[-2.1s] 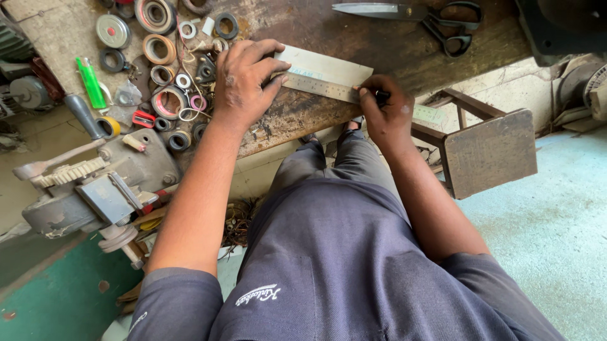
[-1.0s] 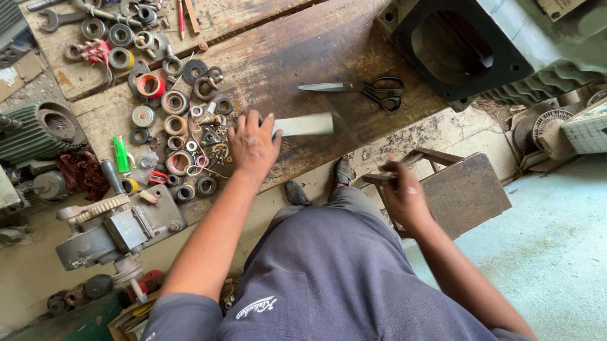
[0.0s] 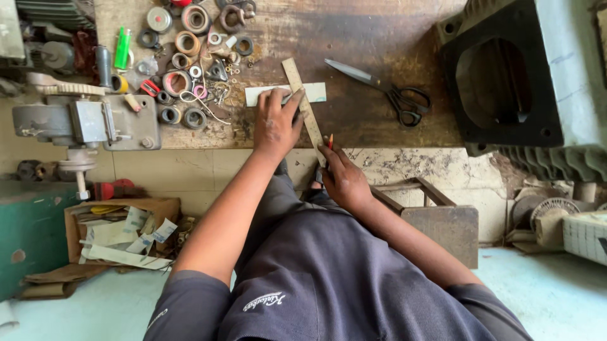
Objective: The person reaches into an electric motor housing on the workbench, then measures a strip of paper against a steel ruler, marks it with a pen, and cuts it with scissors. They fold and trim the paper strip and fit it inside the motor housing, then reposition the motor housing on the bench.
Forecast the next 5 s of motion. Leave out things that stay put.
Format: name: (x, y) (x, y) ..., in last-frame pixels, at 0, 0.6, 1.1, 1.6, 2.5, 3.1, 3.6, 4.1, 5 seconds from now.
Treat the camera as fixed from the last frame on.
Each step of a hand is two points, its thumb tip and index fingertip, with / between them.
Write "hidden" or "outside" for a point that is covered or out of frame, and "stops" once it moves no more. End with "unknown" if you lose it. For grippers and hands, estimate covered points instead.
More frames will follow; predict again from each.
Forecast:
white paper strip: (285, 93) (285, 94) (285, 96) (283, 97) (287, 94) (310, 87) (351, 98) (265, 132) (323, 111)
steel ruler: (306, 112) (313, 131) (315, 132) (315, 131) (301, 123) (287, 120) (287, 42) (275, 63) (275, 63)
red pencil: (331, 144) (333, 92) (324, 83) (324, 85) (333, 76) (354, 49) (410, 50) (299, 62) (251, 57)
left hand: (305, 114)/(302, 88) (310, 130)/(309, 91) (309, 132)/(309, 92) (309, 133)/(308, 92) (298, 123)/(304, 93) (291, 105)/(286, 84) (292, 55)/(302, 32) (266, 135)/(260, 126) (321, 114)/(322, 103)
right hand: (323, 172)/(322, 145) (340, 87)/(337, 88) (324, 79)/(326, 78) (319, 82)/(322, 80) (329, 106)/(324, 84) (347, 84)/(346, 61) (391, 86)/(402, 65) (292, 96)/(285, 71) (403, 120)/(404, 95)

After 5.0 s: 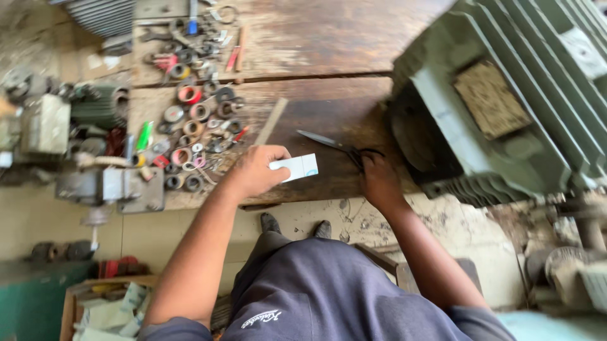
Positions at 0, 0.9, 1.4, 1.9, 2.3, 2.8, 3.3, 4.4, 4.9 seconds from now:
white paper strip: (289, 169) (297, 205) (327, 231) (342, 248) (339, 276) (336, 278) (336, 277) (335, 278) (330, 287)
black-handled scissors: (347, 150) (341, 251) (370, 278) (363, 309) (345, 335) (344, 332) (345, 333) (346, 321) (361, 313)
left hand: (287, 171)/(288, 163) (296, 206)/(301, 198) (323, 236)/(327, 229) (351, 260)/(349, 246) (347, 287)/(345, 272) (346, 291)/(345, 275) (346, 290)/(346, 276) (343, 293)/(345, 278) (339, 299)/(346, 282)
right hand: (367, 176)/(365, 156) (327, 288)/(330, 268) (348, 312)/(353, 288) outside/(346, 308) outside/(335, 329) outside/(334, 329) outside/(333, 331) outside/(332, 337) outside/(347, 331)

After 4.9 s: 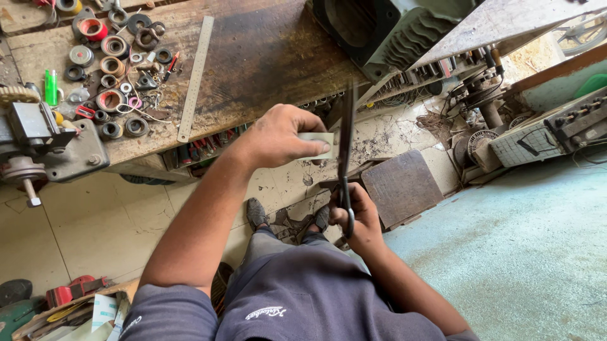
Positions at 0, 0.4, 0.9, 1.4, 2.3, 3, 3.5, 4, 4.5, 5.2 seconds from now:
white paper strip: (311, 144) (267, 154) (213, 150) (277, 156) (338, 122) (445, 113) (454, 97) (468, 64) (461, 80) (454, 75)
black-handled scissors: (344, 170) (331, 158) (236, 67) (225, 61) stops
left hand: (323, 147)/(324, 137) (274, 142)/(277, 137) (210, 149)/(211, 144) (262, 142)/(270, 138) (316, 124)/(312, 122) (448, 89)/(448, 86) (455, 66)/(458, 64) (459, 40)/(458, 41) (452, 49)/(451, 50) (462, 50)/(458, 48)
right hand: (333, 212)/(336, 198) (333, 186)/(334, 182) (243, 107)/(236, 91) (264, 141)/(255, 118) (338, 94)/(336, 94) (439, 91)/(440, 88) (457, 66)/(459, 62) (474, 41)/(478, 37) (463, 50)/(466, 46) (451, 56)/(452, 52)

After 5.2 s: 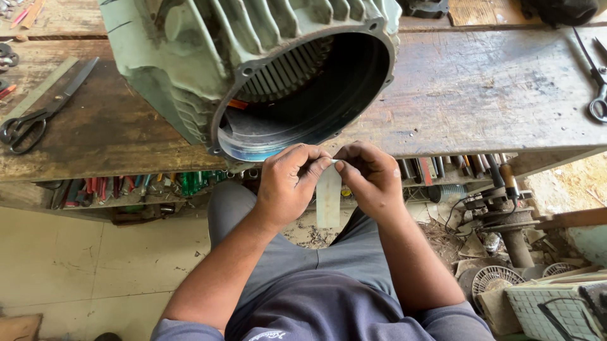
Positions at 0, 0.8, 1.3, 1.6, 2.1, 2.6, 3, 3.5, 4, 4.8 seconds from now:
white paper strip: (328, 194) (335, 210) (330, 219) (335, 218) (332, 223) (328, 212) (327, 216) (330, 219) (327, 210) (344, 197)
left hand: (328, 159)/(323, 156) (332, 172)/(328, 166) (329, 175)/(324, 167) (323, 180)/(321, 168) (327, 180)/(324, 173) (325, 177)/(321, 172) (323, 178)/(320, 173) (324, 178)/(320, 171) (327, 176)/(324, 171) (338, 205)/(332, 179)
right hand: (339, 165)/(340, 159) (340, 171)/(344, 163) (339, 174)/(341, 165) (341, 175)/(342, 166) (340, 178)/(341, 171) (337, 179)/(343, 170) (342, 179)/(344, 171) (342, 176)/(342, 169) (339, 176)/(341, 167) (369, 172)/(373, 167)

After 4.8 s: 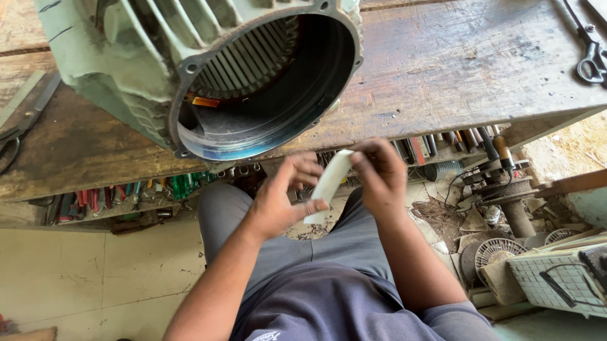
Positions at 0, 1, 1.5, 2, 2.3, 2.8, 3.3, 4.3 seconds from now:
white paper strip: (327, 186) (328, 217) (331, 226) (338, 224) (340, 226) (344, 225) (336, 225) (331, 220)
left hand: (321, 195)/(313, 168) (325, 181)/(323, 174) (321, 178)/(322, 179) (323, 181)/(326, 182) (324, 186)/(327, 184) (327, 187)/(330, 182) (325, 185)/(325, 179) (318, 182)/(317, 173)
right hand: (351, 157)/(354, 152) (339, 180)/(342, 171) (336, 179)/(334, 174) (344, 185)/(339, 180) (344, 189)/(339, 184) (345, 187)/(343, 183) (343, 189)/(342, 184) (337, 182)/(336, 175)

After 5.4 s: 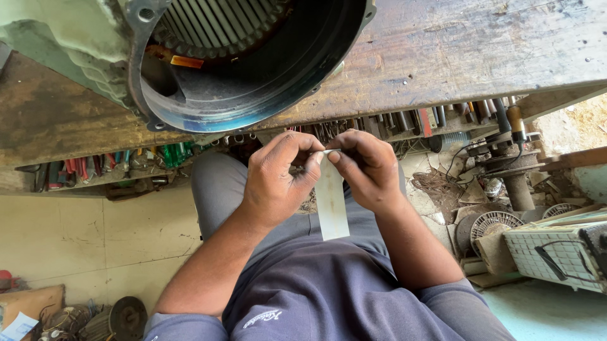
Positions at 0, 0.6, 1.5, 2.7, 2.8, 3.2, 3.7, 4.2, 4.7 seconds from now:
white paper strip: (331, 196) (321, 188) (318, 177) (406, 147) (432, 109) (405, 28) (415, 40) (406, 50) (406, 48)
left hand: (318, 158)/(318, 146) (315, 150)/(313, 141) (315, 153)/(315, 145) (409, 143)/(421, 131) (410, 119)/(425, 104) (410, 70)/(412, 64) (444, 98)/(433, 69) (450, 102)/(433, 67) (443, 101)/(430, 69)
right hand: (333, 153)/(334, 149) (339, 154)/(335, 144) (327, 157)/(330, 148) (412, 151)/(428, 139) (460, 117)/(476, 103) outside outside (510, 20)/(511, 1) (497, 21)/outside

